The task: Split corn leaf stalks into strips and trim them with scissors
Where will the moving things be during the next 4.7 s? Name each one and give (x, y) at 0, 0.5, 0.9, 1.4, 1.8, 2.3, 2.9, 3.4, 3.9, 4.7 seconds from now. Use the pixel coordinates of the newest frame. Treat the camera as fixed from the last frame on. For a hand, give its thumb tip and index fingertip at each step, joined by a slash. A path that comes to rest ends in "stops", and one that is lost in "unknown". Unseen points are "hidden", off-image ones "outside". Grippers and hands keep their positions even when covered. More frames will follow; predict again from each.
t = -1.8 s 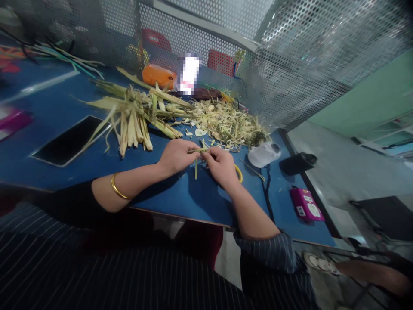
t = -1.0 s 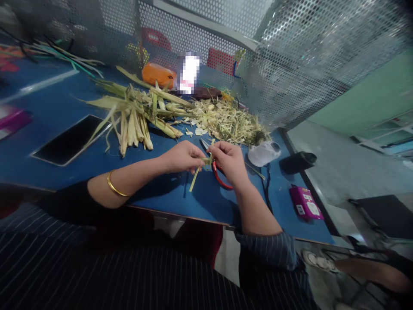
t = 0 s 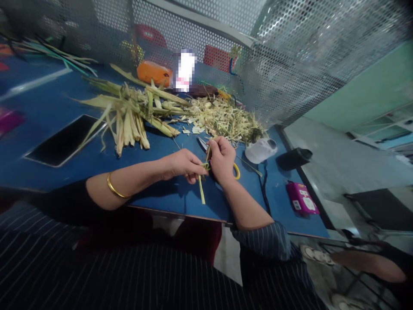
thin pale green corn leaf strip: (205, 165) (193, 143) (191, 144) (191, 144) (190, 144) (194, 140) (196, 141) (201, 143) (196, 144) (201, 154)
left hand: (209, 174)/(204, 178) (201, 145)/(197, 149) (201, 143)/(197, 147) (201, 143)/(196, 144) (198, 142)/(196, 143) (197, 140)/(195, 139) (198, 140)/(197, 142) (201, 145)/(198, 150) (198, 140)/(198, 145) (206, 153)/(203, 159)
right hand: (211, 139)/(209, 147) (187, 162)/(181, 159) (188, 165)/(183, 168) (190, 161)/(187, 166) (186, 165)/(181, 164) (203, 147)/(204, 155) (210, 139)/(204, 141) (216, 134)/(210, 142) (213, 134)/(205, 149) (204, 144)/(206, 150)

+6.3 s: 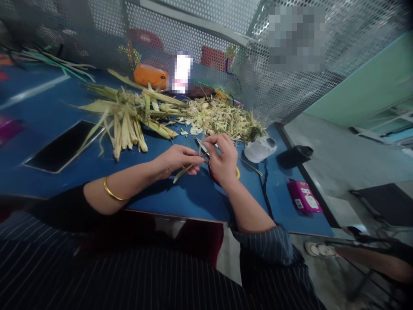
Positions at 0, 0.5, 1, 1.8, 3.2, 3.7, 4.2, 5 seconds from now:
thin pale green corn leaf strip: (199, 155) (193, 143) (193, 143) (188, 141) (193, 140) (193, 143) stops
left hand: (206, 159)/(202, 164) (199, 144)/(197, 143) (198, 147)/(195, 142) (197, 138)/(192, 142) (196, 134)/(194, 142) (198, 144)/(195, 150) (198, 145)/(195, 148) (200, 144)/(199, 150)
right hand: (206, 143)/(205, 146) (188, 155)/(195, 163) (191, 157)/(197, 169) (201, 133)/(199, 140) (196, 145)/(196, 149) (203, 142)/(201, 148) (203, 142)/(200, 147) (204, 141)/(200, 144)

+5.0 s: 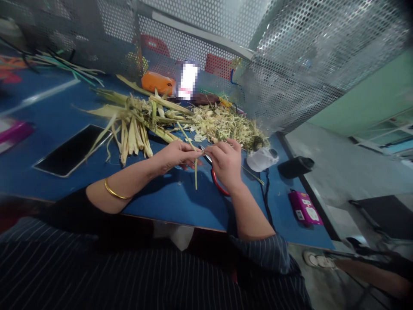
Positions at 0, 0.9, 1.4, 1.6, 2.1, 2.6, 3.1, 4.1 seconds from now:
left hand: (205, 154)/(204, 158) (203, 160)/(198, 170) unknown
right hand: (209, 151)/(204, 153) (207, 153)/(206, 155) (205, 158)/(201, 159) (203, 159)/(198, 159) (191, 167)/(186, 167) (204, 154)/(203, 158) (202, 152)/(204, 156) (207, 154)/(208, 160)

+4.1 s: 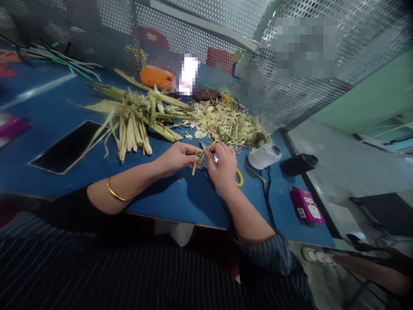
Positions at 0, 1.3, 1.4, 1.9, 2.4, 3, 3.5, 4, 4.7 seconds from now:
thin pale green corn leaf strip: (200, 155) (199, 150) (199, 150) (199, 149) (198, 151) (201, 159) (206, 166) stops
left hand: (201, 161)/(207, 160) (201, 153)/(201, 149) (202, 154)/(201, 150) (198, 153)/(197, 149) (197, 156)/(197, 152) (197, 160)/(200, 158) (206, 174)/(207, 174) (211, 174)/(202, 178) (211, 167)/(203, 175)
right hand: (208, 151)/(208, 157) (210, 146)/(206, 147) (210, 146)/(208, 147) (205, 153)/(205, 159) (204, 155)/(205, 162) (203, 150)/(204, 155) (214, 146)/(214, 151) (209, 145)/(210, 153) (219, 141)/(218, 144)

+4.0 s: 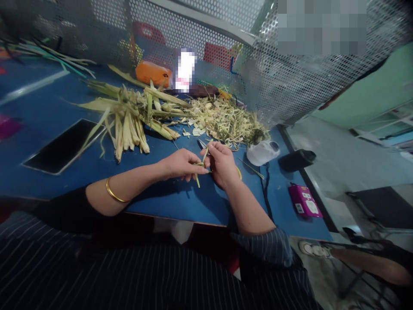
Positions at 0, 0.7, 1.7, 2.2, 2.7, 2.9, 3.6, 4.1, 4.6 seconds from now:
thin pale green corn leaf strip: (203, 164) (203, 161) (195, 142) (195, 140) (194, 146) (192, 146) (197, 152) (197, 155) (197, 159)
left hand: (209, 172)/(200, 175) (209, 165)/(201, 173) (201, 142)/(197, 145) (197, 142)/(193, 142) (198, 145)/(195, 144) (195, 144)/(193, 141) (198, 152)/(202, 148) (204, 152)/(203, 155) (205, 156)/(198, 163)
right hand: (207, 142)/(207, 150) (217, 138)/(216, 141) (206, 146)/(206, 159) (204, 149)/(203, 144) (190, 160)/(190, 162) (189, 164)/(187, 170) (209, 141)/(206, 148) (205, 146)/(206, 154) (213, 141)/(214, 139)

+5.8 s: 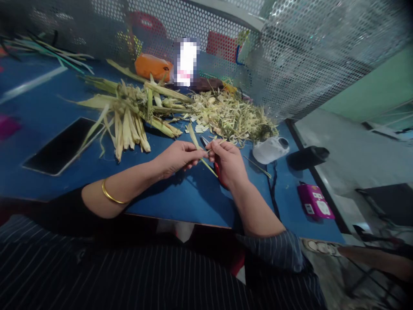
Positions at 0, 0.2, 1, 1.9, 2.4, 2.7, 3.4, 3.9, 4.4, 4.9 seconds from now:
thin pale green corn leaf strip: (203, 156) (204, 158) (197, 151) (194, 144) (197, 135) (196, 136) (195, 141) (199, 142) (200, 146) (199, 147)
left hand: (209, 153)/(200, 162) (208, 159)/(205, 165) (206, 146)/(205, 153) (201, 147)/(200, 140) (189, 126)/(201, 131) (198, 128)/(201, 130) (201, 140)/(201, 137) (202, 140)/(202, 138) (204, 144)/(203, 143) (197, 145)/(200, 142)
right hand: (211, 140)/(208, 147) (213, 141)/(211, 143) (216, 145)/(212, 140) (194, 166)/(189, 172) (210, 153)/(207, 158) (212, 148)/(212, 157) (202, 152)/(201, 158) (212, 142)/(206, 137) (200, 151)/(201, 159) (200, 152)/(199, 157)

